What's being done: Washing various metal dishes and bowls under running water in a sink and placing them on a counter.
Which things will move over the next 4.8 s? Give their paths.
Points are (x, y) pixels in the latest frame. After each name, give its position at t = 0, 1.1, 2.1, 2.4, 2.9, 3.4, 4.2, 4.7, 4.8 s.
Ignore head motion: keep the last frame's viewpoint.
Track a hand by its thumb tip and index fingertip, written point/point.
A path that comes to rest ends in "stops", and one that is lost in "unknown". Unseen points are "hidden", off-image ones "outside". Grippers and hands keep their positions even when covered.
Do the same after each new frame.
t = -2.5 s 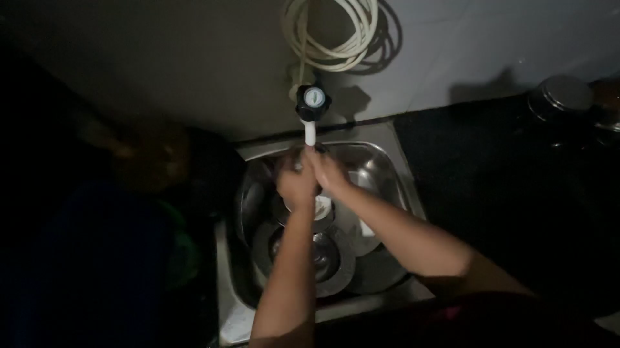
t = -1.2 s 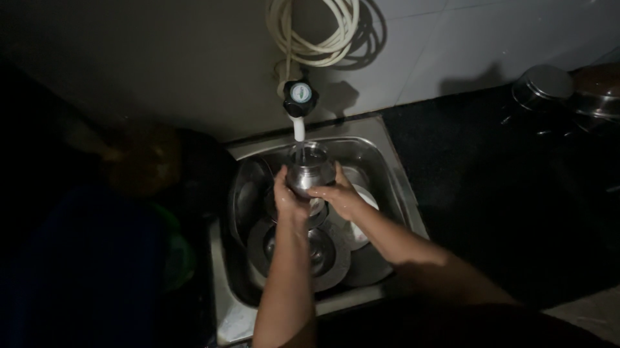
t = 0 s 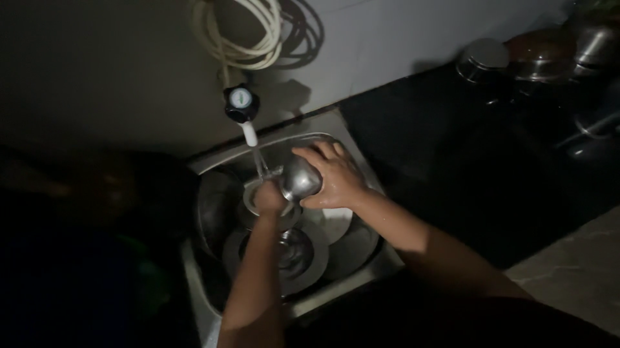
small round steel pot: (301, 178) (552, 125) (575, 109) stops
small white bowl: hidden (425, 157) (418, 160) (426, 158) (437, 158) (436, 160) (255, 174) (271, 181) (274, 175)
left hand: (282, 185)/(280, 183) (420, 181)/(423, 173) (417, 186)/(417, 174) (426, 183)/(425, 169) (434, 178)/(425, 169) (433, 180)/(424, 171) (251, 182)/(259, 181) (267, 180)/(268, 178) (260, 167)/(251, 158)
right hand: (307, 203)/(296, 150) (531, 144)/(578, 102) (511, 145)/(513, 137) (503, 149)/(519, 131) (504, 149)/(521, 129) (485, 136)/(502, 118) (375, 211)/(382, 177) (279, 176)/(280, 173) (269, 163)/(271, 167)

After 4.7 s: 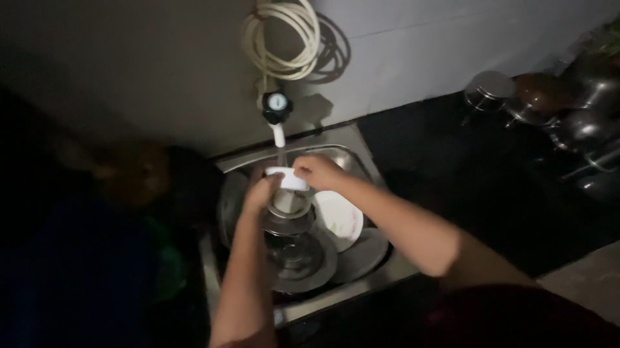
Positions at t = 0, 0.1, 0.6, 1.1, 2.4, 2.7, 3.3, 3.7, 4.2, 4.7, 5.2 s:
small white bowl: (287, 179) (286, 174) (280, 166) (265, 162) (266, 157) (271, 166) (273, 163) (294, 163) (393, 148) (562, 141) (605, 88)
left hand: (283, 178)/(284, 176) (278, 164)/(270, 155) (278, 152)/(276, 152) (270, 167)/(280, 160) (269, 160)/(281, 154) (267, 150)/(283, 149) (265, 150)/(286, 152) (295, 157)/(274, 163) (385, 159)/(348, 137) (519, 163)/(487, 133) (499, 116)/(477, 95)
right hand: (295, 173)/(295, 172) (286, 161)/(288, 166) (295, 143)/(284, 156) (276, 154)/(271, 161) (273, 177)/(277, 176) (287, 198)/(289, 185) (293, 193)/(290, 182) (308, 174)/(299, 179) (374, 177)/(369, 176) (489, 180)/(512, 156) (540, 116)/(586, 99)

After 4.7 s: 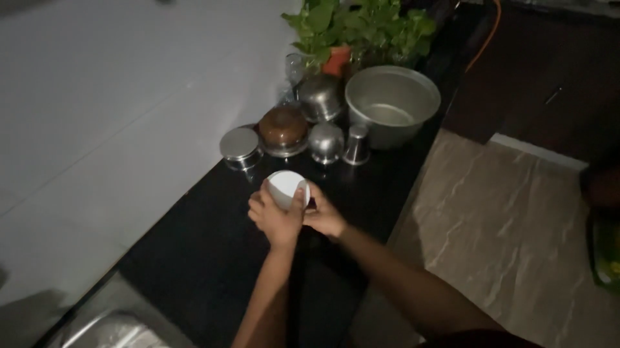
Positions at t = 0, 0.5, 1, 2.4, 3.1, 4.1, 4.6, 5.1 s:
small white bowl: (287, 189) (304, 102) (281, 104) (181, 155) stops
left hand: (302, 192)/(262, 183) (272, 150)/(242, 144) (266, 162)/(237, 155) outside outside outside outside outside
right hand: (296, 218)/(301, 181) (296, 134)/(317, 100) (276, 126)/(301, 98) outside outside outside outside/(58, 327) outside

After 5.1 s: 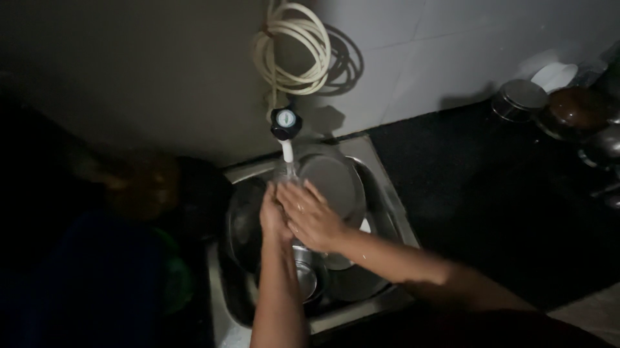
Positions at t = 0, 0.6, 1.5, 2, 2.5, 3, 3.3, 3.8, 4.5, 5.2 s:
steel dish with embossed rim: (319, 196) (299, 192) (311, 207) (319, 209) (306, 212) (287, 215) (286, 216) (289, 216) (314, 213) (304, 200)
left hand: (270, 183)/(290, 182) (253, 205)/(265, 190) (257, 218)/(272, 212) (265, 220)/(281, 209) (251, 227)/(269, 216) (233, 238)/(250, 221) (233, 238)/(246, 222) (236, 239)/(253, 220) (259, 214)/(277, 206) (253, 215)/(270, 198)
right hand: (290, 221)/(282, 192) (332, 194)/(340, 170) (323, 208)/(349, 186) (314, 180)/(333, 161) (326, 171)/(330, 158) (319, 178)/(316, 179) (322, 192)/(316, 186) (320, 174)/(314, 191) (279, 189)/(292, 161) (319, 269)/(300, 242)

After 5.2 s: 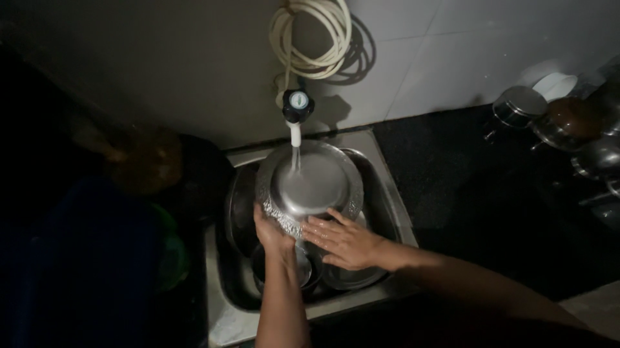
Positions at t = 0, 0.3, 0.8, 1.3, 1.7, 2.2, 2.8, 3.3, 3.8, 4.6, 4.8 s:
steel dish with embossed rim: (310, 191) (307, 188) (305, 193) (320, 198) (324, 193) (327, 202) (341, 209) (348, 227) (347, 227) (341, 208) (331, 194)
left hand: (258, 202)/(276, 187) (254, 205)/(274, 191) (253, 210)/(271, 196) (263, 203)/(280, 197) (275, 164)/(296, 178) (278, 178)/(296, 188) (302, 215)/(308, 209) (307, 228)/(309, 226) (304, 224)/(310, 225) (293, 206)/(315, 206) (275, 204)/(302, 192)
right hand: (321, 260)/(304, 232) (294, 241)/(278, 216) (294, 231)/(301, 193) (359, 164)/(353, 168) (361, 183)/(363, 194) (340, 248)/(333, 224) (277, 190)/(287, 177) (293, 176)/(301, 184) (290, 192)/(300, 196) (315, 155)/(326, 153) (281, 204)/(288, 177)

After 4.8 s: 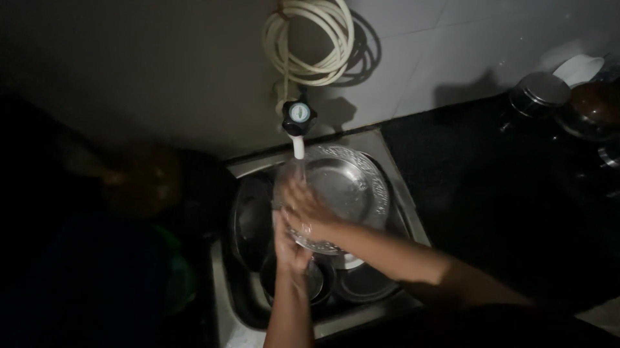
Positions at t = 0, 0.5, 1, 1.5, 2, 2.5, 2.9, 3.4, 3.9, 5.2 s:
steel dish with embossed rim: (331, 198) (318, 198) (305, 197) (308, 195) (313, 188) (314, 191) (311, 193) (307, 199) (333, 217) (315, 206)
left hand: (274, 212)/(302, 198) (265, 209)/(288, 197) (264, 208)/(283, 199) (255, 206)/(276, 193) (275, 206)/(288, 199) (279, 208)/(293, 202) (273, 213)/(288, 206) (268, 221)/(288, 209) (279, 227)/(303, 221) (267, 220)/(290, 208)
right hand: (281, 211)/(287, 183) (305, 242)/(289, 214) (307, 210)/(328, 186) (345, 219)/(328, 205) (341, 223)/(336, 207) (343, 224)/(333, 212) (343, 227)/(333, 221) (334, 251)/(326, 218) (311, 186)/(333, 159) (300, 212)/(311, 176)

